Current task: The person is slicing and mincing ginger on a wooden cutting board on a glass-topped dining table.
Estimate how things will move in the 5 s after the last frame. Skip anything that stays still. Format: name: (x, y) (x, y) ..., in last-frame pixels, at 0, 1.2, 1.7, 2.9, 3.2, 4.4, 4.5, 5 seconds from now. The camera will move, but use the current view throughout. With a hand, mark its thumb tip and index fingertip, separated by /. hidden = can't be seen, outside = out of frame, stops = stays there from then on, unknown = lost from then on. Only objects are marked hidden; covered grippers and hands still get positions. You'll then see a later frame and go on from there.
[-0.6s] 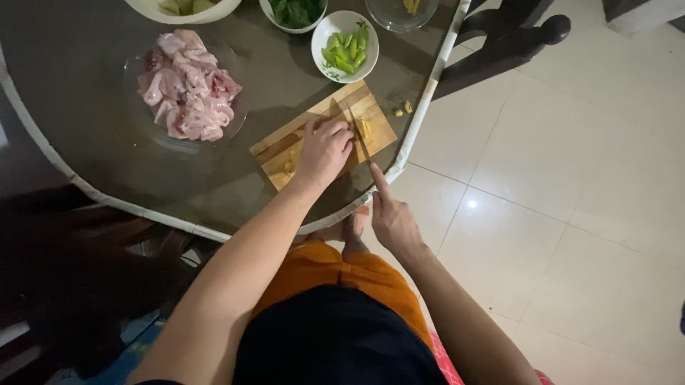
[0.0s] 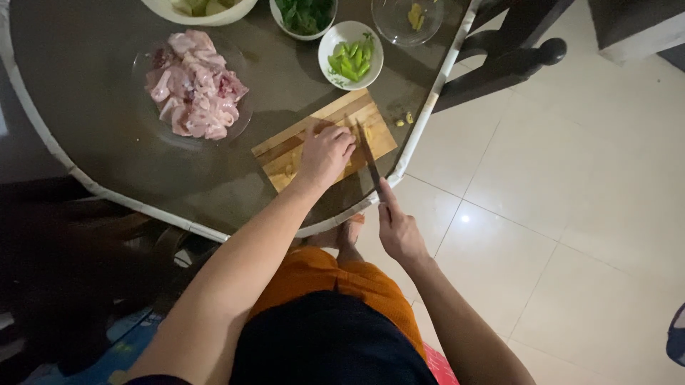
kitchen knife with black handle: (375, 176) (363, 165) (370, 180) (389, 168) (422, 103) (413, 159) (414, 163) (414, 181)
bunch of thin ginger strips: (358, 132) (362, 135) (364, 136) (373, 125) (411, 48) (411, 12) stops
stack of flat ginger slices: (296, 158) (296, 158) (296, 158) (296, 158) (302, 157) (325, 152) (327, 150) (364, 131)
left hand: (352, 146)/(350, 141) (350, 150)/(345, 146) (347, 138)/(342, 140) (368, 136)/(369, 111) (403, 64)/(408, 40) (324, 173)/(325, 146) (322, 168)/(325, 149) (366, 140)/(357, 120)
right hand: (380, 207)/(383, 177) (367, 195)/(373, 163) (374, 202)/(379, 171) (399, 182)/(396, 157) (425, 113)/(427, 87) (415, 184)/(423, 152) (416, 192)/(423, 160) (415, 211)/(425, 179)

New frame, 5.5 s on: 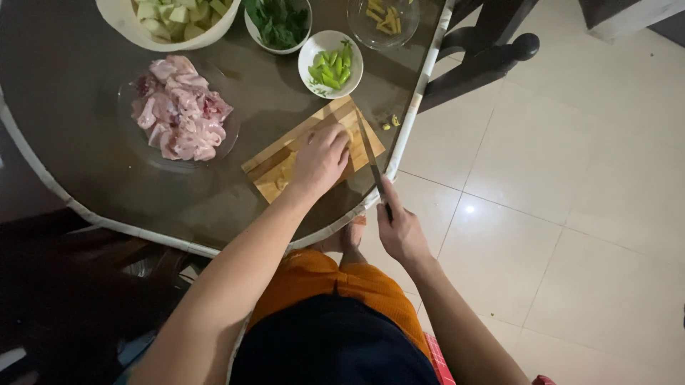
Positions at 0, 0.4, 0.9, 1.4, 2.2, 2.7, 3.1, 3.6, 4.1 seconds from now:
kitchen knife with black handle: (376, 171) (362, 164) (359, 164) (362, 172) (359, 168) (360, 173) (356, 172) (353, 163) (366, 186)
left hand: (346, 153)/(345, 138) (343, 158)/(342, 147) (344, 162)/(341, 155) (339, 157)/(340, 146) (335, 162)/(337, 148) (333, 159)/(337, 147) (333, 160)/(336, 147) (333, 163)/(334, 148) (333, 156)/(337, 140)
right hand: (380, 210)/(386, 176) (366, 201)/(367, 166) (366, 197)/(368, 164) (371, 206)/(373, 173) (362, 191)/(362, 156) (365, 205)/(370, 169) (362, 202)/(366, 169) (361, 196)/(362, 164) (372, 204)/(374, 172)

